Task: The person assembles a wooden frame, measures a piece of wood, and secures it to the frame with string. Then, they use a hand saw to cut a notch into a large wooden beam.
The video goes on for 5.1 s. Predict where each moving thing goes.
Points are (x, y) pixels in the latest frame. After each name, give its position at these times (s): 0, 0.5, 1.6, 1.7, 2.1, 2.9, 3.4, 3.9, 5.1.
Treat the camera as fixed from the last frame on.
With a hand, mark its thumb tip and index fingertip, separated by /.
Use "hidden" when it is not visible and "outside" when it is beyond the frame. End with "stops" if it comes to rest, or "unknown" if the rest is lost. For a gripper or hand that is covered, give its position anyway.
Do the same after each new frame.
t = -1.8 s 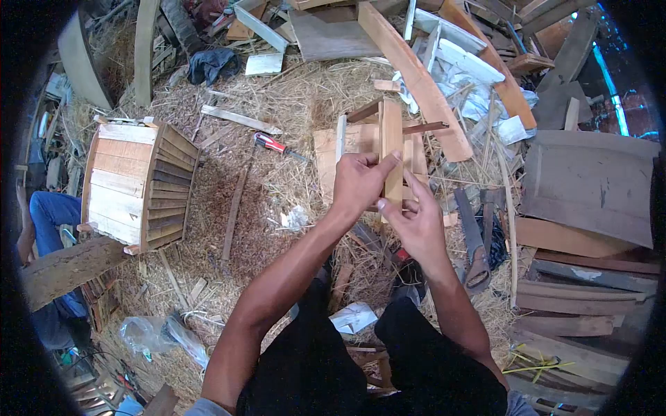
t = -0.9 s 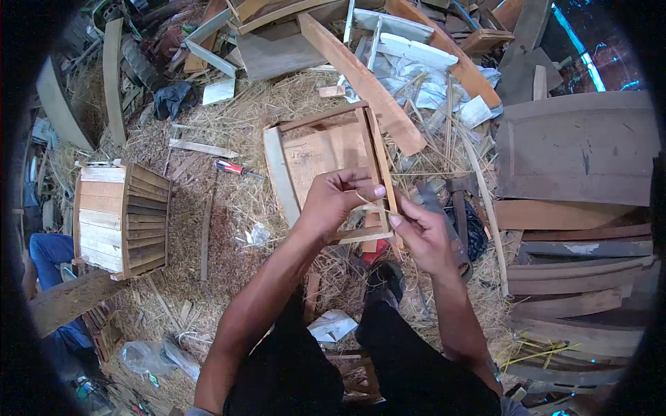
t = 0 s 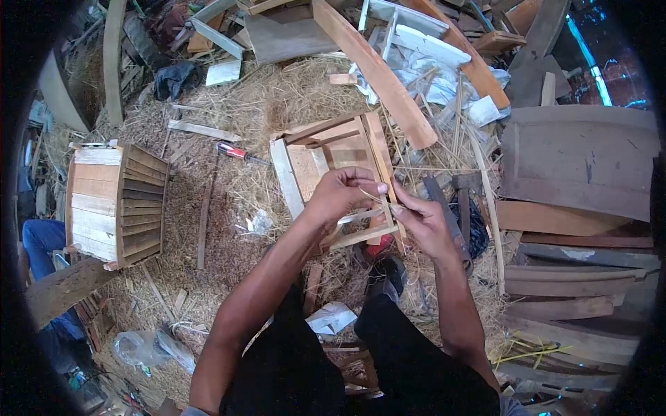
short light-brown wooden slat: (385, 171) (383, 171) (383, 173) (383, 173) (383, 172) (382, 171) (382, 171) (382, 171) (407, 121)
small open wooden frame: (333, 181) (331, 179) (331, 179) (331, 179) (330, 178) (330, 179) (330, 179) (329, 179) (307, 148)
thin pale sliver of wood: (370, 196) (369, 194) (370, 196) (369, 196) (369, 195) (369, 195) (369, 196) (366, 198) (310, 188)
left hand: (382, 189)/(378, 181) (382, 183)/(383, 179) (381, 182)/(378, 185) (382, 181)/(379, 184) (381, 182)/(378, 183) (380, 182)/(380, 182) (381, 181)/(380, 182) (377, 182)/(377, 182) (308, 162)/(307, 143)
right hand: (395, 208)/(392, 181) (394, 216)/(389, 179) (401, 225)/(394, 192) (401, 224)/(394, 192) (398, 225)/(393, 193) (398, 224)/(393, 193) (397, 225)/(393, 193) (396, 225)/(391, 194) (414, 203)/(423, 159)

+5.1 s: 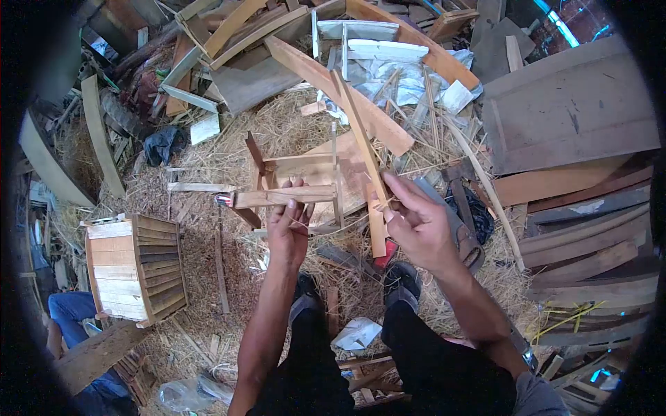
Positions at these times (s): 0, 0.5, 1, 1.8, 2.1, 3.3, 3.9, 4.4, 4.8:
short light-brown wooden slat: (361, 142) (307, 207) (306, 210) (311, 212) (315, 213) (327, 206) (310, 191) (307, 199) (306, 202)
small open wooden frame: (291, 185) (315, 183) (315, 183) (315, 183) (315, 183) (318, 242) (310, 219) (309, 224) (311, 226)
thin pale sliver of wood: (300, 222) (347, 196) (339, 190) hidden hidden hidden hidden hidden hidden
left hand: (291, 200)/(289, 182) (287, 228)/(291, 230) (255, 209)/(256, 195) (338, 232)/(346, 186) (344, 229)/(335, 171) (347, 219)/(335, 210) (337, 200)/(318, 189) (338, 179)/(318, 196) (341, 184)/(324, 199)
right hand: (387, 215)/(386, 172) (362, 237)/(343, 206) (355, 226)/(336, 211) (340, 203)/(349, 205) (358, 173)/(359, 181) (379, 210)/(367, 182) (357, 171)/(350, 182) (352, 177)/(346, 186) (351, 180)/(346, 187)

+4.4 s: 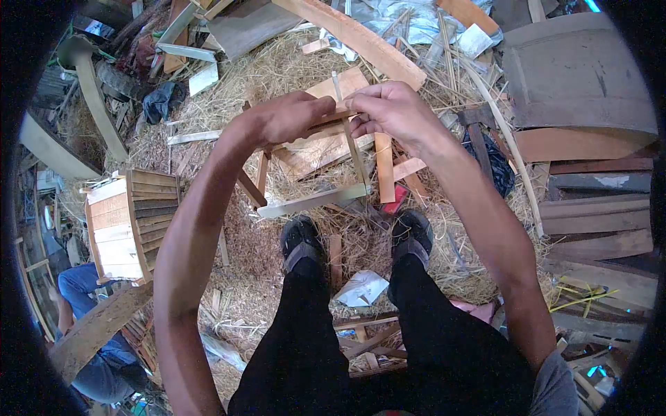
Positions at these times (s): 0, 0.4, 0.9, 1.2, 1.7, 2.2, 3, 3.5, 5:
short light-brown wooden slat: (297, 127) (296, 130) (294, 132) (294, 133) (294, 130) (299, 146) (298, 143) (346, 147) (361, 141)
small open wooden frame: (303, 159) (304, 161) (303, 161) (303, 162) (298, 148) (302, 116) stops
hand saw with brown handle: (464, 164) (464, 164) (464, 164) (464, 164) (464, 164) (464, 164) (464, 164) (464, 164) (430, 171)
left hand: (332, 103)/(312, 126) (336, 108)/(320, 130) (334, 110)/(319, 132) (333, 112)/(323, 129) (332, 117)/(316, 128) (345, 140)/(317, 137) (346, 138)/(323, 125) (402, 143)/(376, 126) (414, 126)/(388, 113)
right hand: (348, 100)/(343, 111) (348, 104)/(343, 114) (347, 107)/(342, 113) (346, 108)/(341, 115) (348, 112)/(339, 112) (348, 135)/(346, 120) (354, 137)/(350, 120) (411, 143)/(404, 117) (456, 215)/(463, 194)

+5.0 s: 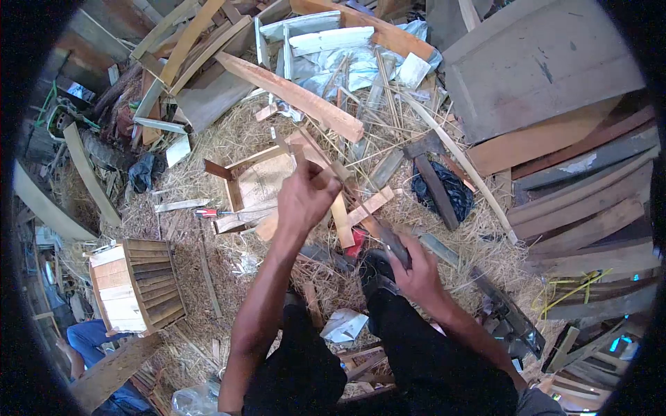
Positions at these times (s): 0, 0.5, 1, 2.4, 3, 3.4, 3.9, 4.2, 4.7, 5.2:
short light-brown wooden slat: (299, 205) (301, 218) (281, 200) hidden hidden hidden hidden hidden hidden hidden
hand saw with brown handle: (369, 216) (362, 202) (332, 171) hidden hidden hidden hidden hidden hidden hidden
left hand: (341, 183)/(320, 174) (342, 193)/(323, 182) (321, 178)/(301, 168) unknown
right hand: (394, 253)/(397, 233) (391, 249)/(395, 231) (367, 228)/(372, 208) unknown

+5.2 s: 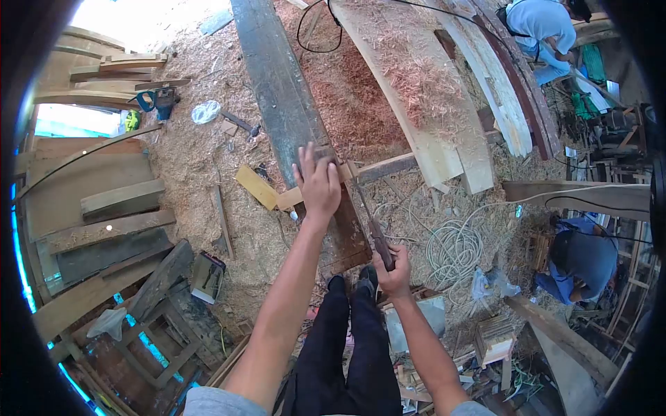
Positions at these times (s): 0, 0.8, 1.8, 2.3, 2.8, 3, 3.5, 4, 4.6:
hand saw with brown handle: (373, 224) (369, 207) (368, 206) (358, 174) (385, 232) (372, 230) (367, 225) (360, 207) (361, 204)
left hand: (333, 168)/(325, 152) (327, 152)/(302, 137) unknown
right hand: (376, 255)/(385, 247) (380, 236)/(384, 223) (379, 242)/(384, 229) (380, 211)/(377, 203) (394, 283)/(399, 267) (381, 279)/(389, 264) (374, 264)/(385, 247) (370, 245)/(378, 227) (370, 242)/(378, 224)

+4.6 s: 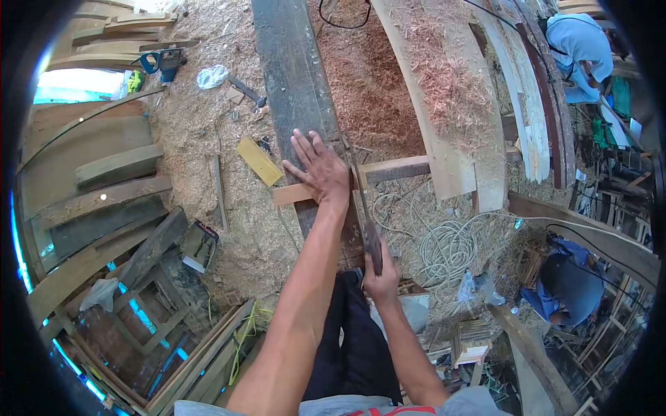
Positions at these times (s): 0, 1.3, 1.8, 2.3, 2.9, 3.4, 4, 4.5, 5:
hand saw with brown handle: (365, 211) (372, 242) (372, 237) (367, 227) (370, 217) (370, 200) (368, 189) (367, 179) (365, 176)
right hand: (368, 253)/(380, 235) (368, 295)/(388, 276) (373, 295)/(389, 275) (366, 283)/(383, 263) (378, 271)/(392, 248) (375, 251)/(389, 231) (378, 246)/(389, 223) (375, 232)/(382, 212) (376, 230)/(382, 212)

